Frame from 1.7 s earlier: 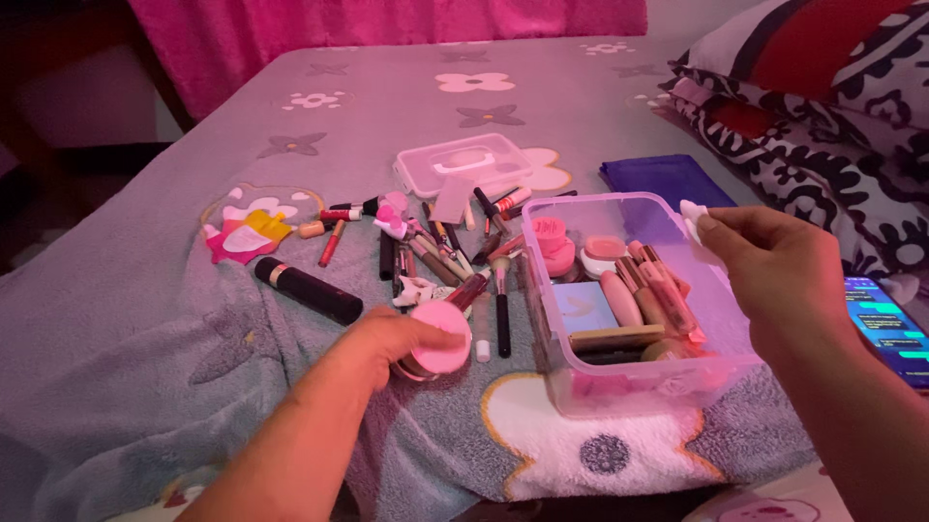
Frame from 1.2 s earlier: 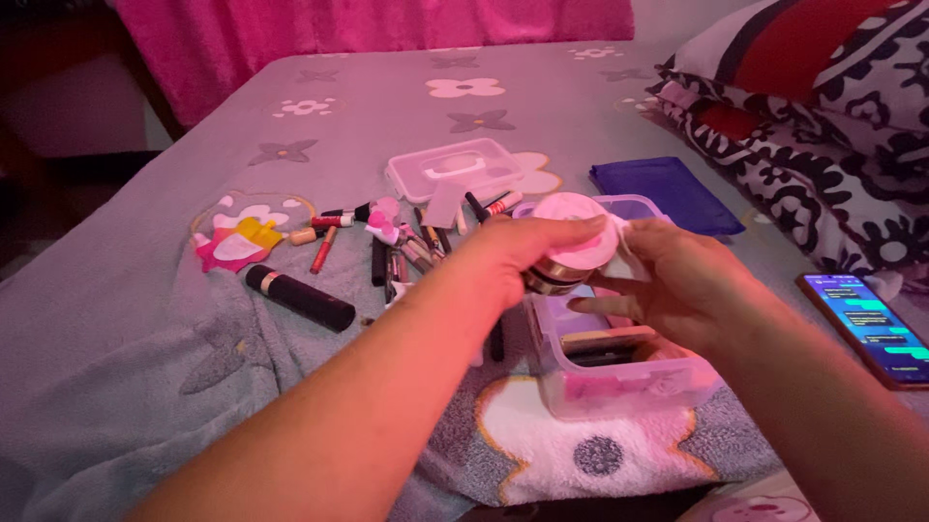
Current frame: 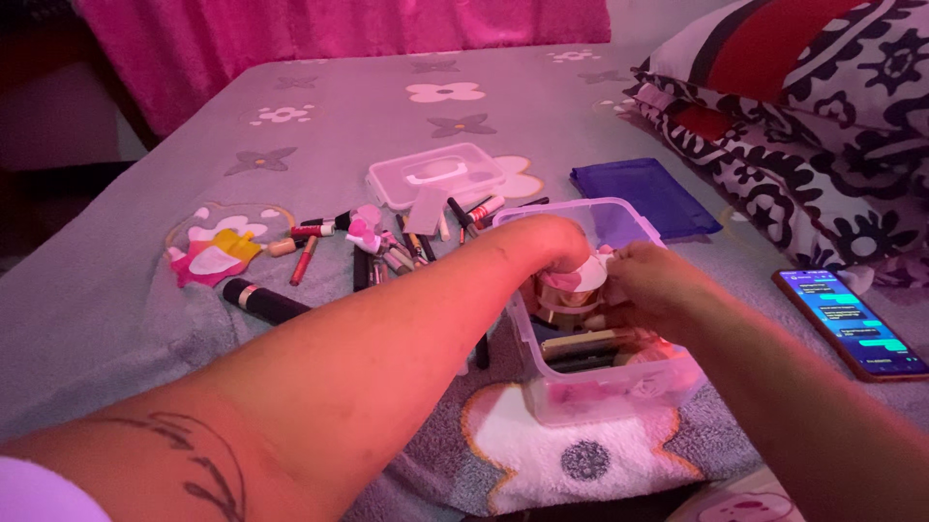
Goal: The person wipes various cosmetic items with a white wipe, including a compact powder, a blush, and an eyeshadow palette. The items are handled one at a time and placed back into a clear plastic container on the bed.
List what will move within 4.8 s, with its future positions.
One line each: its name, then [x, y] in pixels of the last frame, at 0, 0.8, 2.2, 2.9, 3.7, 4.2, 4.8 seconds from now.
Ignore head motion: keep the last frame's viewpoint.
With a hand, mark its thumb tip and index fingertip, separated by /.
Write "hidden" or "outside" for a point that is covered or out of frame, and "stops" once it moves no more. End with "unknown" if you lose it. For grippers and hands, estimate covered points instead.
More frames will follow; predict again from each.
round white-lidded powder compact: [570, 287] [569, 298] [555, 319] stops
white wipe: [605, 261] [603, 271] [652, 257] [641, 225] [599, 209] [591, 202] [578, 212]
round pink blush jar: [516, 237] [516, 237] hidden [557, 210] hidden hidden hidden
left hand: [579, 268]/[564, 277] [562, 280]/[569, 279] [518, 252]/[530, 229] [556, 217]/[544, 195] [621, 259]/[593, 224] [617, 252]/[594, 216] [621, 245]/[586, 212]
right hand: [605, 285]/[584, 286] [608, 267]/[603, 279] [665, 238]/[650, 243] [661, 215]/[644, 216] [603, 205]/[610, 206] [598, 201]/[607, 202] [591, 214]/[596, 207]

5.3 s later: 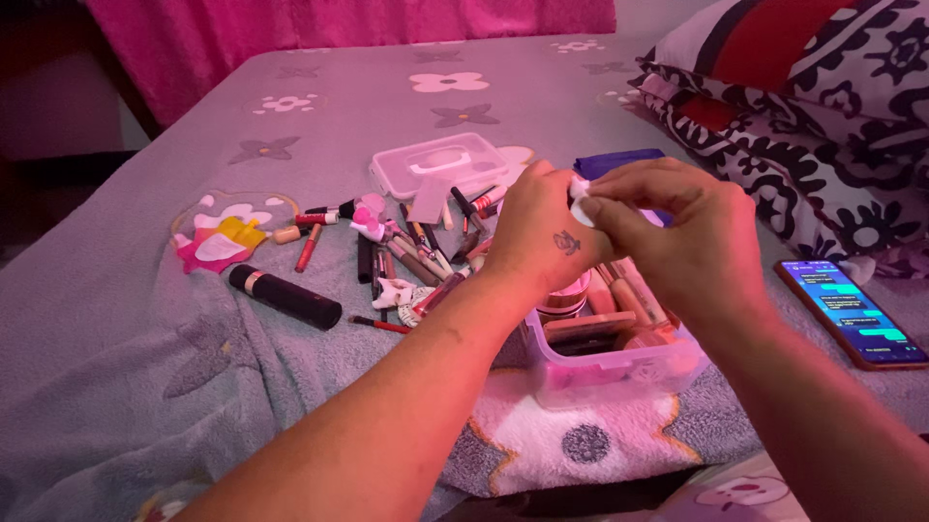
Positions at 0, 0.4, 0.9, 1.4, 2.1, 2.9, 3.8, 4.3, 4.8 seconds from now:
white wipe: [581, 202] [572, 192] [573, 195] [609, 219] [606, 190] [556, 165] [604, 230] [589, 180] [595, 240]
round pink blush jar: hidden hidden hidden [588, 186] [583, 187] [550, 188] [579, 197] [573, 210] [581, 202]
left hand: [620, 238]/[589, 202] [627, 225]/[598, 204] [616, 235]/[607, 206] [593, 216]/[577, 156] [590, 179]/[585, 185] [577, 196]/[561, 180] [598, 213]/[561, 201] [587, 232]/[557, 206] [597, 224]/[556, 201]
right hand: [598, 208]/[598, 195] [590, 208]/[590, 191] [584, 196]/[595, 187] [624, 203]/[603, 201] [622, 180]/[600, 193] [577, 190]/[571, 158] [622, 184]/[597, 194] [625, 170]/[588, 181] [616, 208]/[585, 216]

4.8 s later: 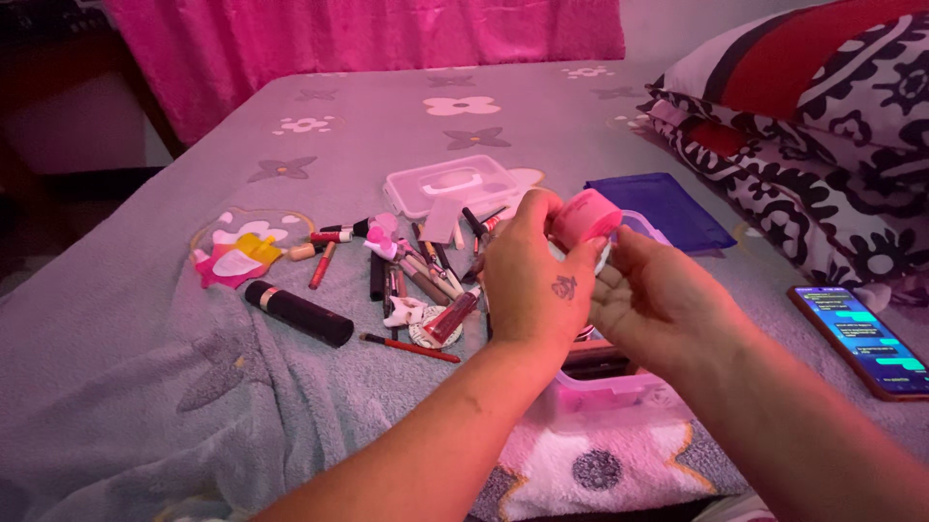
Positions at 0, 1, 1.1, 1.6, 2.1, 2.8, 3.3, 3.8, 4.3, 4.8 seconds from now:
white wipe: [601, 257] [614, 245] [626, 227] [609, 250] [603, 195] [599, 245] [598, 232] [597, 220] [638, 270] [609, 317]
round pink blush jar: [586, 220] [589, 224] [591, 223] [598, 221] [586, 233] [568, 240] [542, 245] stops
left hand: [602, 242]/[563, 219] [603, 240]/[566, 210] [600, 246]/[566, 212] [608, 236]/[570, 211] [608, 248]/[568, 229] [525, 258]/[501, 252] [460, 322]/[456, 315] [463, 323]/[460, 317] [508, 295]/[495, 283] [518, 282]/[516, 279]
right hand: [622, 225]/[591, 233] [651, 195]/[615, 214] [650, 184]/[603, 199] [641, 205]/[608, 211] [627, 211]/[607, 205] [584, 226]/[583, 227] [556, 238]/[570, 243] [593, 214]/[597, 216] [642, 258]/[637, 251] [606, 341]/[594, 327]

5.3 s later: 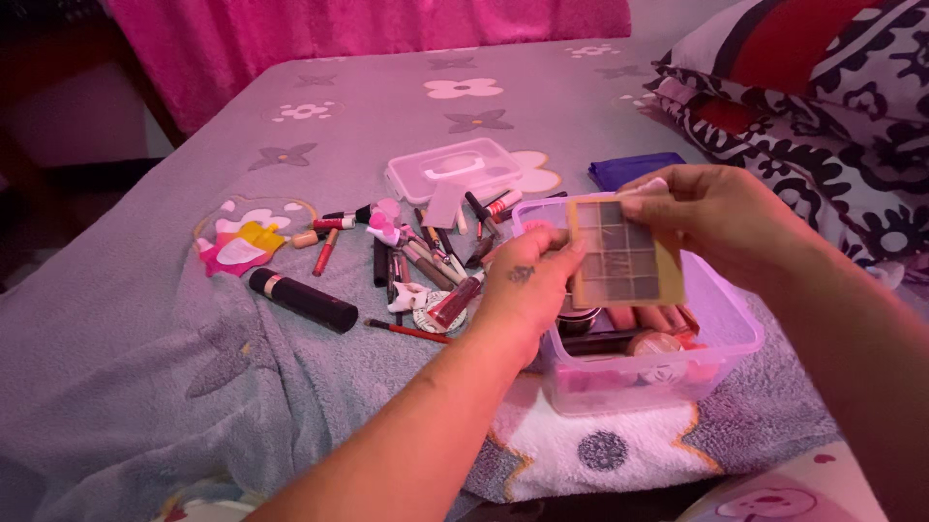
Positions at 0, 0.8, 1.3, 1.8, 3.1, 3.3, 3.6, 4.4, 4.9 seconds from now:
white wipe: [650, 187] [570, 221] [562, 230] [564, 232] [566, 247] [566, 267] [608, 223] [628, 224] [640, 212]
tan eyeshadow palette: [624, 251] [582, 242] [586, 272] [592, 283] [578, 251] [580, 249] [588, 260] [596, 263] [601, 269]
left hand: [581, 244]/[587, 244] [568, 241]/[581, 236] [577, 252]/[584, 253] [582, 261]/[586, 259] [552, 255]/[565, 251] [550, 248]/[559, 249] [557, 251]/[562, 252] stops
right hand: [634, 203]/[622, 201] [587, 234]/[576, 213] [577, 224]/[576, 210] [579, 225]/[578, 211] [582, 270]/[574, 250] [586, 287]/[579, 267] [617, 239]/[612, 225] [627, 217]/[609, 229] [640, 208]/[622, 225]

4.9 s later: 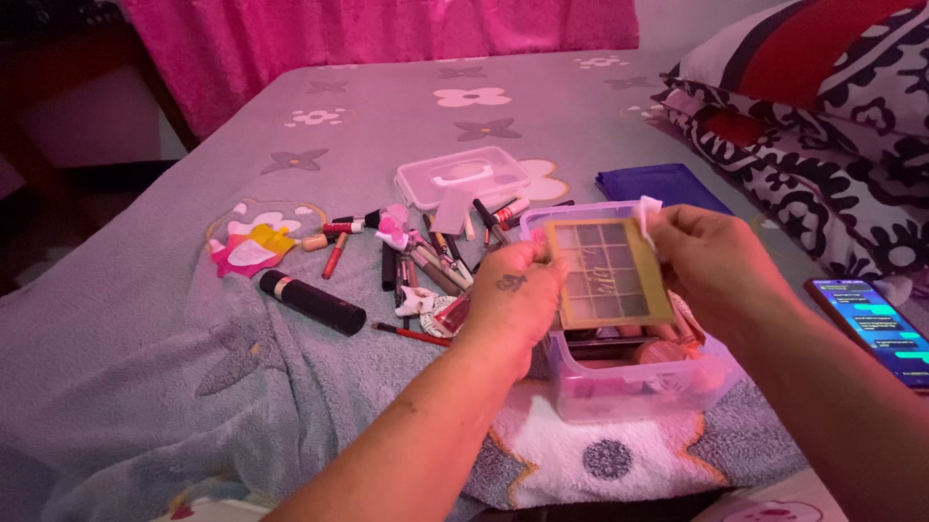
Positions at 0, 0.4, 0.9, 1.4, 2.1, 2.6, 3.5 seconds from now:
white wipe: [647, 218] [624, 252] [636, 232] [632, 251] [649, 227] [637, 248] [589, 273]
tan eyeshadow palette: [608, 273] [585, 259] [605, 274] [590, 268] [613, 273] [589, 254] [585, 249]
left hand: [567, 260]/[575, 256] [548, 254]/[552, 252] [570, 264]/[574, 262] [551, 260]/[556, 260] [574, 261]/[579, 256] [556, 250]/[562, 248] [556, 248]/[559, 248]
right hand: [648, 213]/[629, 230] [631, 249]/[617, 265] [635, 215]/[625, 243] [626, 243]/[607, 250] [645, 217]/[640, 229] [626, 250]/[646, 258] [586, 284]/[609, 286]

